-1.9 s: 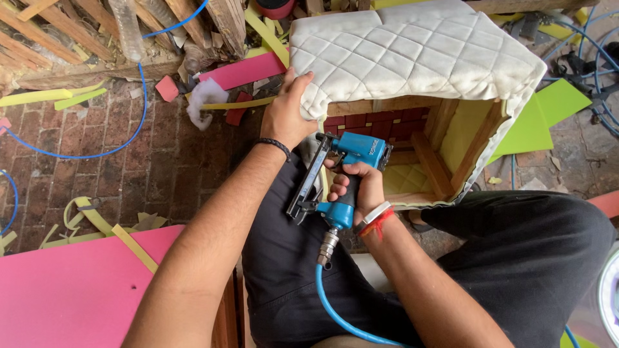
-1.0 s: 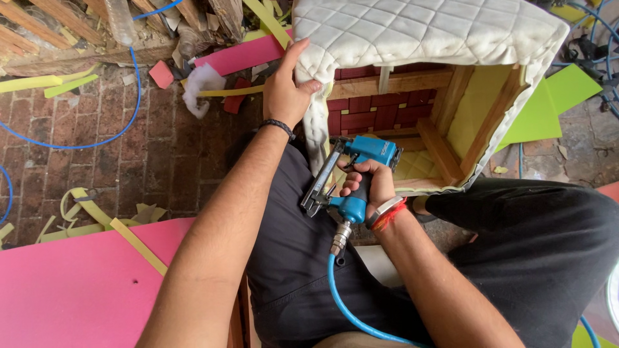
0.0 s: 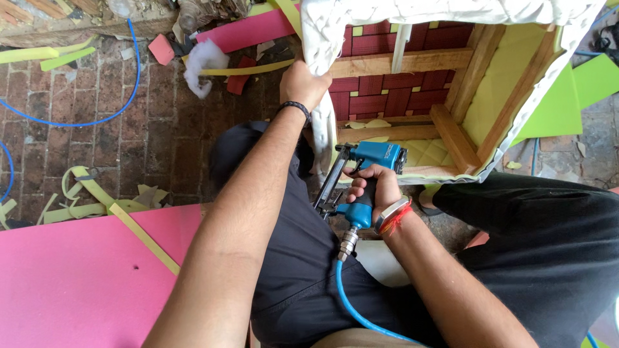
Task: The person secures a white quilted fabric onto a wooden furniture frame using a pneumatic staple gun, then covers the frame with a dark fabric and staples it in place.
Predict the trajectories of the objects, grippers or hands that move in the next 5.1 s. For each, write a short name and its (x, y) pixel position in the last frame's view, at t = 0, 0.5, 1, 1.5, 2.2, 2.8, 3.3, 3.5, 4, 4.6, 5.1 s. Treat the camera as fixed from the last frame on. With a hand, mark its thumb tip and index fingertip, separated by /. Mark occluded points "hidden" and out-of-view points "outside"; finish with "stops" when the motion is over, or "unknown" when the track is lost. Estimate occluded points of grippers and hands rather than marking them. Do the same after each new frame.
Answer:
blue pneumatic staple gun: (366, 174) (355, 144) (361, 170) (352, 147) (433, 60) (453, 68) (438, 72) (449, 68) (460, 65) (457, 64) (452, 57)
wooden stool frame with white quilted cover: (435, 77) (426, 67) (420, 71) (411, 69) (460, 23) (459, 21) (459, 18) (459, 19) (458, 18) (459, 17) (457, 9)
left hand: (326, 77)/(319, 63) (329, 67)/(322, 55) (329, 56)/(322, 45) (328, 53)/(320, 39) (426, 14)/(421, 6) (418, 16)/(412, 6) (416, 16)/(411, 5) (417, 16)/(411, 8) (418, 16)/(412, 7) (419, 14)/(412, 7) (418, 9)/outside
right hand: (363, 173)/(350, 170) (353, 141)/(341, 142) (359, 165)/(346, 164) (347, 146)/(336, 146) (429, 55)/(424, 56) (450, 67)/(450, 70) (433, 74)/(434, 76) (444, 70)/(445, 72) (456, 68)/(456, 71) (454, 67)/(454, 69) (448, 60)/(448, 62)

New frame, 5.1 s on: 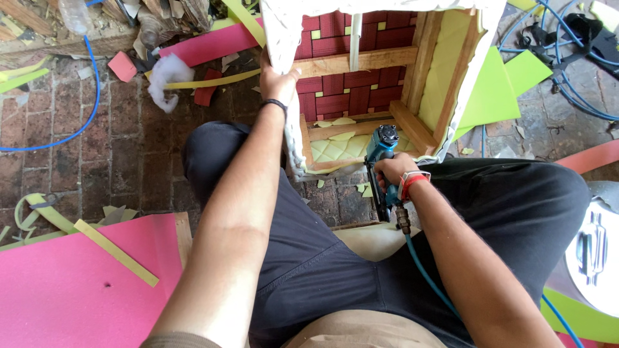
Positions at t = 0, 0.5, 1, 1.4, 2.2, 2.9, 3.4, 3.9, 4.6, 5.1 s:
blue pneumatic staple gun: (382, 162) (382, 173) (378, 176) (445, 157) (492, 138) (481, 148) (434, 152) (442, 140) (422, 144) (408, 147)
wooden stool frame with white quilted cover: (375, 70) (380, 85) (377, 85) (373, 93) (373, 102) (374, 107) (374, 111) (374, 107) (372, 109) (381, 109)
left hand: (297, 67)/(272, 37) (304, 85)/(288, 57) (308, 80)/(287, 54) (305, 100)/(286, 91) (357, 101)/(363, 69) (413, 99)/(404, 64) (429, 101)/(446, 64) (422, 95)/(440, 62) (394, 87)/(413, 62) (334, 114)/(345, 64)
right hand: (375, 167)/(377, 171) (375, 177)/(375, 180) (371, 181)/(372, 184) (432, 159)/(433, 159) (472, 135)/(474, 128) (472, 149)/(454, 133) (436, 158)/(425, 142) (441, 140)/(432, 132) (422, 142)/(408, 131) (410, 147)/(394, 136)

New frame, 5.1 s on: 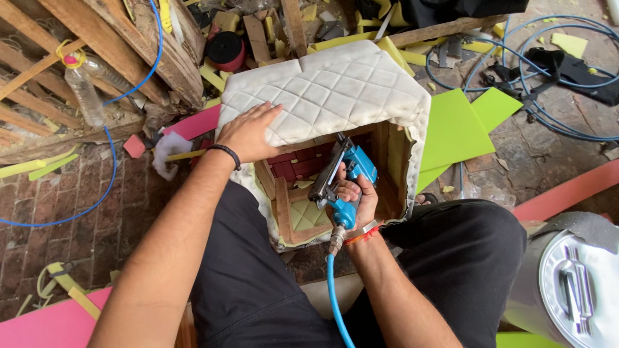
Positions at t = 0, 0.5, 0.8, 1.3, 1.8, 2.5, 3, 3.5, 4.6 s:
blue pneumatic staple gun: (346, 174) (310, 179) (304, 182) (311, 183) (323, 188) outside (585, 268) stops
wooden stool frame with white quilted cover: (324, 140) (329, 139) (332, 138) (333, 140) (328, 143) (307, 143) (313, 144) (314, 144) (372, 133)
left hand: (276, 151)/(280, 103) (267, 139)/(280, 103) (271, 144)/(286, 107) (278, 145)/(284, 108) (271, 141)/(280, 118) (269, 161)/(270, 124) (274, 164)/(274, 126) (271, 162)/(273, 134) (327, 63)/(327, 56)
right hand: (361, 175)/(342, 166) (326, 177)/(306, 170) (320, 175)/(305, 169) (325, 184)/(309, 176) (337, 185)/(318, 181) outside (560, 287)/(604, 270) (447, 160)/(467, 139) (435, 124)/(476, 108)

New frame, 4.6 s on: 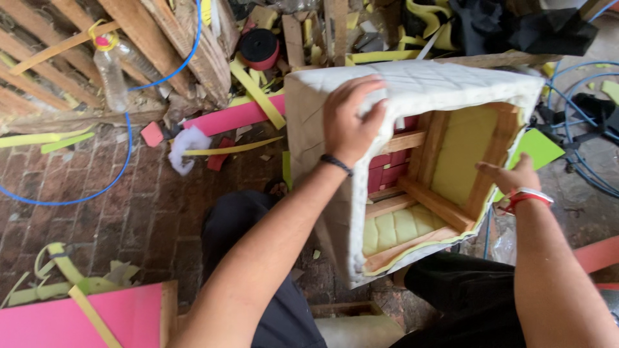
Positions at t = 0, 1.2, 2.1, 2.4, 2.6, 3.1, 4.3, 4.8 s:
wooden stool frame with white quilted cover: (411, 169) (365, 167) (375, 144) (377, 151) stops
left hand: (384, 96)/(385, 89) (278, 149)/(274, 146) (314, 161)/(289, 136) (326, 186)/(294, 165) (337, 188)/(298, 163) (339, 196)/(312, 169) (343, 223)/(323, 178) (357, 227)/(350, 197)
right hand: (477, 166)/(524, 155) (446, 139)/(461, 134) (370, 180)/(373, 161) (355, 206)/(363, 206) (349, 212)/(362, 190) (356, 234)/(360, 197) (365, 224)/(357, 197) (599, 253)/(601, 245)

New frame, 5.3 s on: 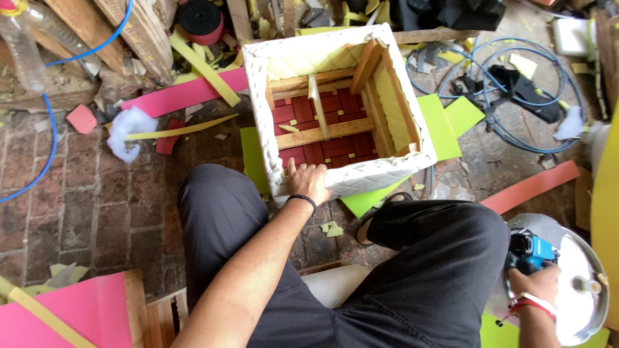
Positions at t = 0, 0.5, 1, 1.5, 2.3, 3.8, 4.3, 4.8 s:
wooden stool frame with white quilted cover: (334, 114) (335, 113) (337, 111) (346, 93) outside hidden hidden hidden
left hand: (327, 190)/(320, 176) (328, 189)/(321, 177) (327, 190)/(325, 181) (321, 202)/(316, 181) outside unknown
right hand: (512, 271)/(551, 267) (530, 265)/(570, 262) (372, 157)/(380, 139) (344, 194)/(337, 173) outside unknown

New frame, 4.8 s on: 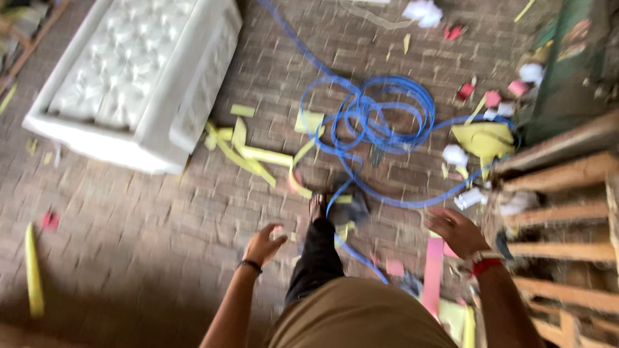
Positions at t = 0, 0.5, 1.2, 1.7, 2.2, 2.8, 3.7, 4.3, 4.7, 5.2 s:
left hand: (286, 237)/(281, 225) (317, 105)/(316, 97) (374, 9)/(370, 11) outside outside outside outside outside outside outside
right hand: (431, 223)/(433, 213) (447, 154)/(451, 158) outside outside outside outside outside outside outside outside

